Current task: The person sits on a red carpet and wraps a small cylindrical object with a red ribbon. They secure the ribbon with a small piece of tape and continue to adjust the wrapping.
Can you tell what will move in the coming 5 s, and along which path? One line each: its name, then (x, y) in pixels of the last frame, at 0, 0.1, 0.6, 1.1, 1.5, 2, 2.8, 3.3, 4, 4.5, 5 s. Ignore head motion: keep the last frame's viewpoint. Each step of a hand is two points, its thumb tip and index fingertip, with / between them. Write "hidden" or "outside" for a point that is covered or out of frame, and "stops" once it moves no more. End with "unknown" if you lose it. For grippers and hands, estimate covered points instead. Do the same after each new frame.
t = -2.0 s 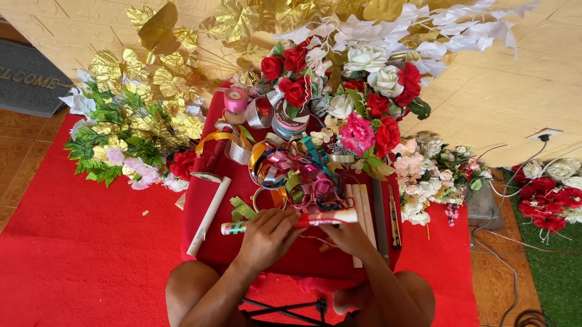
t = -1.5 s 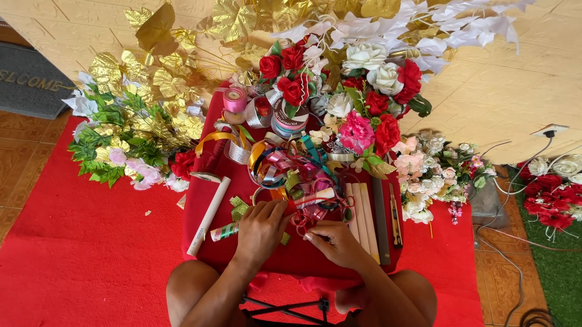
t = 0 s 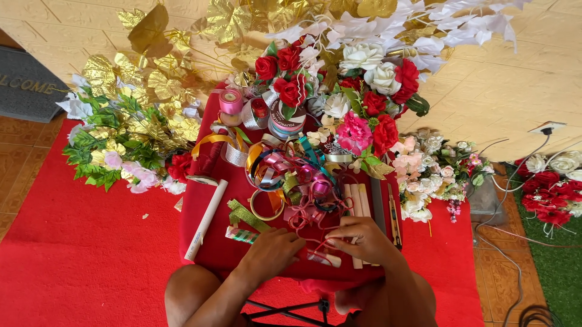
white and green printed paper tube: (283, 246) (288, 251) (297, 250) (281, 221) (277, 230) (278, 249) (301, 250) (286, 222) (278, 230) (289, 246) (295, 239)
thin red ribbon: (318, 244) (319, 246) (319, 244) (302, 227) (304, 230) (311, 242) (322, 242) (305, 228) (307, 231) (319, 242) (314, 238)
left hand: (297, 261)/(302, 245) (299, 263)/(302, 251) (310, 265)/(308, 247) (296, 224)/(290, 211) (296, 235)/(290, 223) (297, 259)/(293, 242) (311, 264)/(312, 245) (301, 228)/(292, 211) (295, 235)/(291, 227) (301, 258)/(305, 242) (309, 250)/(307, 232)
right hand: (331, 241)/(325, 236) (331, 237)/(324, 230) (325, 226)/(319, 226) (312, 236)/(307, 239) (316, 240)/(312, 240) (326, 244)/(322, 242) (326, 225)/(324, 224) (320, 226)/(317, 229) (316, 240)/(311, 238) (321, 228)/(317, 225) (318, 227)/(314, 228)

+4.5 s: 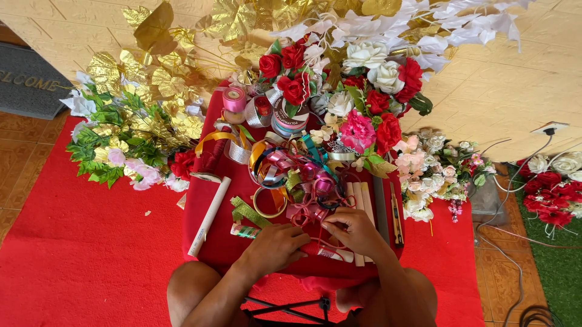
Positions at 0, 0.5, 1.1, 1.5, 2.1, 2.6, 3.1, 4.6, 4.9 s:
white and green printed paper tube: (292, 243) (298, 236) (292, 225) (289, 230) (287, 231) (286, 231) (286, 229) (278, 247) (285, 250)
thin red ribbon: (322, 240) (317, 236) (308, 226) (304, 226) (303, 226) (303, 225) (302, 223) (312, 242) (316, 242)
left hand: (303, 256)/(308, 240) (312, 247)/(311, 230) (302, 231)/(304, 212) (302, 234)/(304, 218) (306, 232)/(304, 217) (305, 231)/(298, 224) (303, 230)/(301, 217) (309, 252)/(303, 242) (312, 259)/(309, 244)
right hand: (324, 226)/(320, 223) (320, 225)/(317, 226) (316, 227)/(316, 236) (314, 229)/(315, 237) (311, 232)/(304, 230) (310, 232)/(302, 228) (309, 233)/(303, 224) (319, 242)/(314, 237) (318, 234)/(314, 228)

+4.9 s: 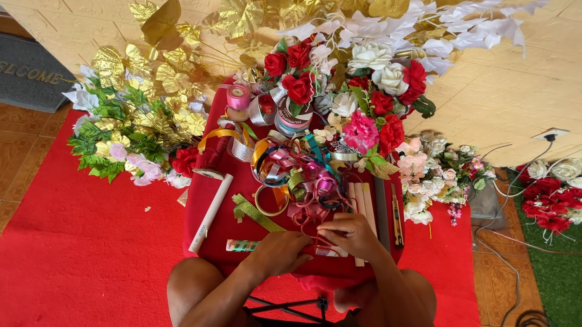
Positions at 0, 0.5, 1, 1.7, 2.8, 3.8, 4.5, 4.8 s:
white and green printed paper tube: (286, 248) (293, 245) (301, 241) (279, 222) (297, 251) (279, 220) (294, 249) (298, 246)
thin red ribbon: (318, 241) (321, 241) (317, 240) (307, 223) (324, 246) (311, 224) (325, 245) (324, 240)
left hand: (313, 257)/(311, 243) (313, 258)/(315, 244) (319, 254)/(321, 232) (302, 221)/(299, 204) (316, 268)/(319, 251) (304, 216)/(303, 203) (313, 264)/(322, 247) (318, 258)/(324, 240)
right hand: (321, 233)/(316, 227) (321, 222)/(321, 227) (325, 225)/(325, 233) (315, 231)/(319, 246) (328, 220)/(326, 222) (321, 228)/(323, 243) (329, 226)/(327, 232) (330, 216)/(327, 222)

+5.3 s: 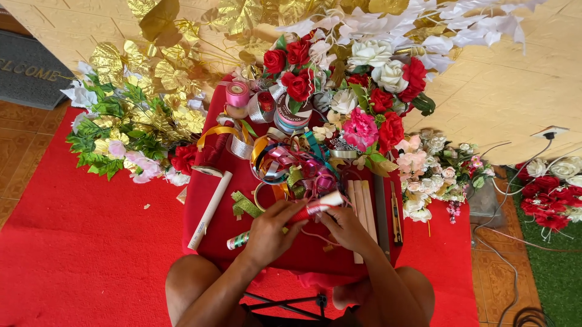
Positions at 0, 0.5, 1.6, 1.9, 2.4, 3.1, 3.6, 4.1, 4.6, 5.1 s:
white and green printed paper tube: (286, 220) (278, 219) (287, 245) (282, 237) (273, 242) (292, 246) (289, 223) (279, 218) (271, 235) (283, 244)
thin red ribbon: (307, 222) (309, 221) (319, 240) (317, 237) (311, 238) (323, 243) (310, 222) (308, 217) (306, 230) (316, 242)
left hand: (306, 222)/(308, 203) (302, 214)/(303, 199) (309, 258)/(313, 241) (299, 238)/(297, 238) (296, 251)/(292, 243) (310, 263)/(319, 245) (307, 226)/(308, 208) (302, 217)/(301, 203) (296, 242)/(291, 233) (301, 258)/(310, 242)
right hand: (317, 212)/(320, 229) (323, 221)/(338, 240) (326, 229)/(325, 232) (325, 230)/(323, 229) (324, 237)/(320, 236) (325, 225)/(323, 224) (320, 219)/(318, 230) (318, 219)/(325, 236) (320, 232)/(318, 232) (319, 222)/(320, 226)

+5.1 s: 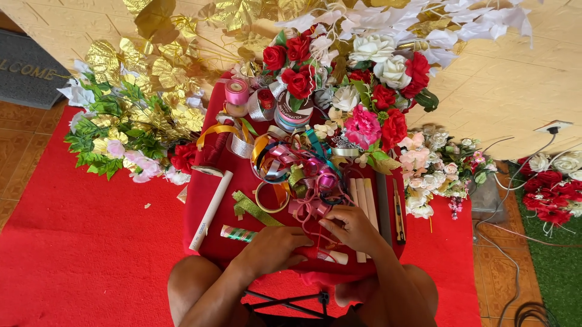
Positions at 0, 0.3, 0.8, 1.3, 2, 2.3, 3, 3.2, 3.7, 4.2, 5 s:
white and green printed paper tube: (285, 245) (293, 236) (280, 217) (273, 229) (293, 245) (295, 231) (286, 218) (283, 220) (282, 234) (294, 243) (278, 217)
thin red ribbon: (318, 243) (317, 237) (308, 216) (313, 225) (324, 242) (316, 228) (313, 212) (313, 216) (324, 233) (326, 240) (307, 212)
left hand: (303, 259)/(312, 243) (315, 249)/(318, 231) (300, 217)/(300, 202) (299, 231)/(299, 218) (310, 259)/(321, 242) (316, 241)/(317, 220) (307, 214)/(304, 199) (307, 218)/(305, 204) (310, 239)/(309, 224) (312, 257)/(322, 241) (298, 214)/(297, 198)
right hand: (321, 222)/(322, 226) (325, 215)/(322, 219) (316, 217)/(325, 234) (323, 224)/(329, 237) (325, 221)/(325, 225) (325, 226)/(325, 219) (326, 212)/(332, 231) (326, 217)/(331, 234) (337, 226)/(332, 228) (330, 218)/(327, 220) (322, 210)/(326, 230)

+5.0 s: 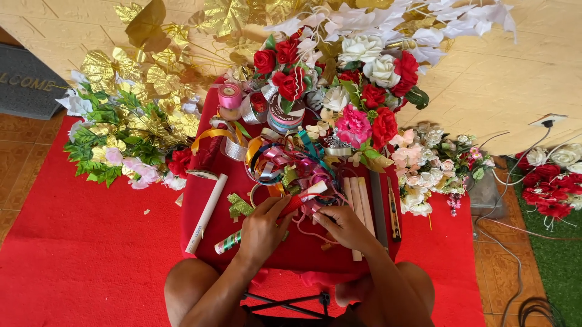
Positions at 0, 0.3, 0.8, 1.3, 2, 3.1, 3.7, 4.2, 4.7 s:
white and green printed paper tube: (272, 217) (271, 225) (282, 244) (283, 227) (278, 222) (274, 242) (284, 249) (291, 237) (282, 218)
thin red ribbon: (299, 212) (307, 221) (315, 242) (304, 223) (309, 215) (302, 240) (312, 248) (310, 235) (298, 207)
left hand: (291, 213)/(290, 198) (297, 226)/(297, 213) (304, 256)/(309, 240) (303, 233)/(305, 215) (303, 222)/(301, 209) (299, 247)/(298, 233) (306, 260)/(311, 244) (308, 247)/(312, 224) (299, 215)/(295, 199)
right hand: (314, 209)/(318, 229) (316, 218)/(326, 237) (318, 220)/(326, 232) (325, 212)/(327, 228) (320, 213)/(331, 232) (310, 240)/(317, 249) (312, 234)/(328, 242) (317, 218)/(325, 228) (318, 203)/(316, 216)

